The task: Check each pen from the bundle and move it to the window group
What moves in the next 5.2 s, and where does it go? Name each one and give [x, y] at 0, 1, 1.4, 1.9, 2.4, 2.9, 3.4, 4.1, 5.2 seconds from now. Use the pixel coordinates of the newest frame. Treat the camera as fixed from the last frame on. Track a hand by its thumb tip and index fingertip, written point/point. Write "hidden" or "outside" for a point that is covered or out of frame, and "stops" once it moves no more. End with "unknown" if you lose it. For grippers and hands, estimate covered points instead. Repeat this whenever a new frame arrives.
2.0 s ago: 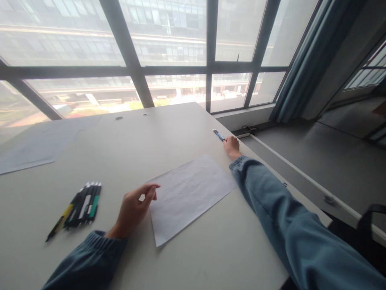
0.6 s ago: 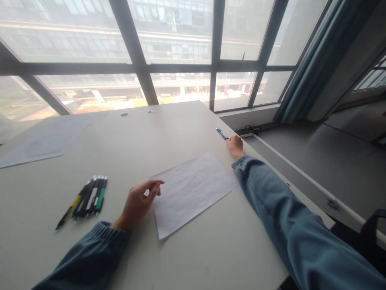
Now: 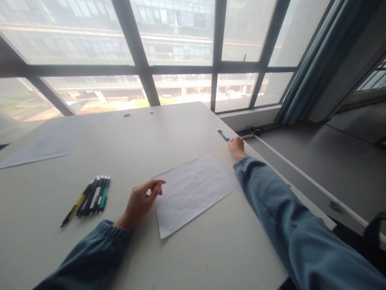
black pen: hidden hidden hidden hidden hidden [86, 196] [159, 189] [179, 175] [181, 178]
left hand: [162, 184]/[164, 184] [165, 185]/[169, 186] [164, 185]/[168, 186] [121, 180]/[120, 180] [97, 192]/[94, 191] [93, 188]/[89, 191] [158, 180]/[158, 185] [160, 181]/[159, 177] [166, 185]/[168, 182]
right hand: [230, 142]/[229, 143] [196, 172]/[190, 176] [195, 173]/[190, 177] [195, 174]/[191, 177] [196, 174]/[191, 177] [195, 174]/[191, 177] [189, 174]/[185, 174] [188, 176]/[184, 174] [191, 170]/[196, 178]

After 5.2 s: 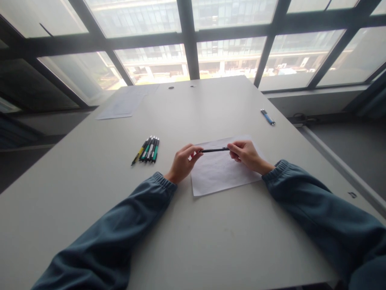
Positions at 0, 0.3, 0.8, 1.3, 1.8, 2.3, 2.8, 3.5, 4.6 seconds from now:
left hand: [203, 153]/[204, 151] [202, 154]/[202, 154] [201, 154]/[201, 158] [200, 154]/[198, 161] [200, 154]/[197, 162] [199, 150]/[194, 162] [204, 152]/[200, 145] [203, 152]/[201, 151] [201, 150]/[200, 150]
right hand: [227, 145]/[231, 154] [227, 147]/[228, 152] [226, 148]/[228, 155] [225, 149]/[227, 154] [225, 151]/[225, 153] [224, 152]/[223, 150] [226, 149]/[227, 147] [226, 149]/[227, 147] [227, 147]/[228, 139]

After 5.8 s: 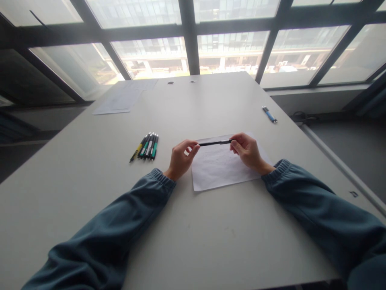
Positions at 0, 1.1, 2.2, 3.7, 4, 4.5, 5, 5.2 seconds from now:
left hand: [200, 146]/[199, 146] [199, 146]/[199, 150] [199, 146]/[198, 155] [201, 147]/[200, 147] [201, 147]/[199, 148] [200, 145]/[198, 154] [198, 146]/[195, 159] [195, 145]/[200, 148]
right hand: [231, 141]/[231, 141] [232, 141]/[231, 145] [232, 140]/[234, 152] [231, 140]/[230, 141] stops

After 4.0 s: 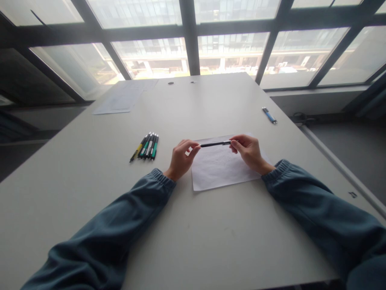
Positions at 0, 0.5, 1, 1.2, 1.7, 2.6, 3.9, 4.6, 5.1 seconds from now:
black pen: [216, 143] [215, 145] [214, 146] [215, 145] [216, 143] [216, 145] [223, 138] [218, 146] [218, 146]
thin pen refill: hidden hidden hidden hidden hidden hidden [199, 134] [215, 161] [216, 156]
left hand: [201, 147]/[199, 148] [200, 145]/[198, 154] [198, 146]/[195, 159] [195, 145]/[200, 149] [203, 149]/[201, 144] [198, 146]/[202, 144] [193, 141]/[194, 143] [208, 158]/[209, 159] [210, 157]/[211, 157]
right hand: [230, 141]/[230, 141] [230, 142]/[230, 141] [229, 143]/[229, 141] [230, 142]/[230, 140] [231, 141]/[231, 140] [231, 143]/[230, 141] [235, 137]/[235, 135] [232, 149]/[229, 148] [220, 156]/[219, 158]

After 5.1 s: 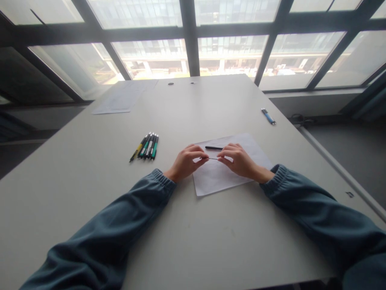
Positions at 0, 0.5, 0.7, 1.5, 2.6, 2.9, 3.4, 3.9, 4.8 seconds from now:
thin pen refill: [215, 159] [217, 151] [217, 152] [218, 154] stops
left hand: [209, 159]/[210, 159] [203, 151]/[203, 152] [204, 152]/[204, 153] [204, 151]/[201, 151] [201, 155]/[203, 156] [203, 156]/[205, 150] [199, 148]/[200, 145] [199, 147]/[200, 145] [202, 156]/[204, 156]
right hand: [219, 159]/[218, 160] [224, 151]/[223, 155] [224, 152]/[223, 156] [224, 155]/[223, 158] [225, 149]/[226, 156] [225, 150]/[226, 155] [232, 145]/[230, 140] [232, 144]/[228, 143] [222, 155]/[223, 158]

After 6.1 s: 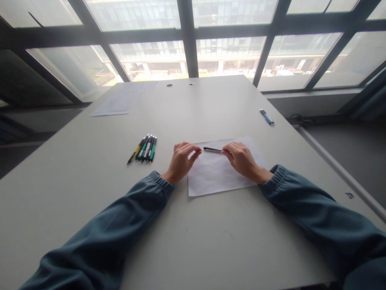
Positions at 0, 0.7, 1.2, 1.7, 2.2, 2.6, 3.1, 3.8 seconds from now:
left hand: [201, 152]/[201, 152] [203, 153]/[202, 153] [207, 158]/[206, 156] [208, 159]/[208, 158] [202, 153]/[200, 149] [201, 153]/[201, 154] [203, 152]/[202, 152] [205, 155]/[204, 154]
right hand: [223, 151]/[223, 154] [221, 154]/[222, 157] [219, 159]/[219, 161] [219, 160]/[218, 164] [222, 154]/[220, 158] stops

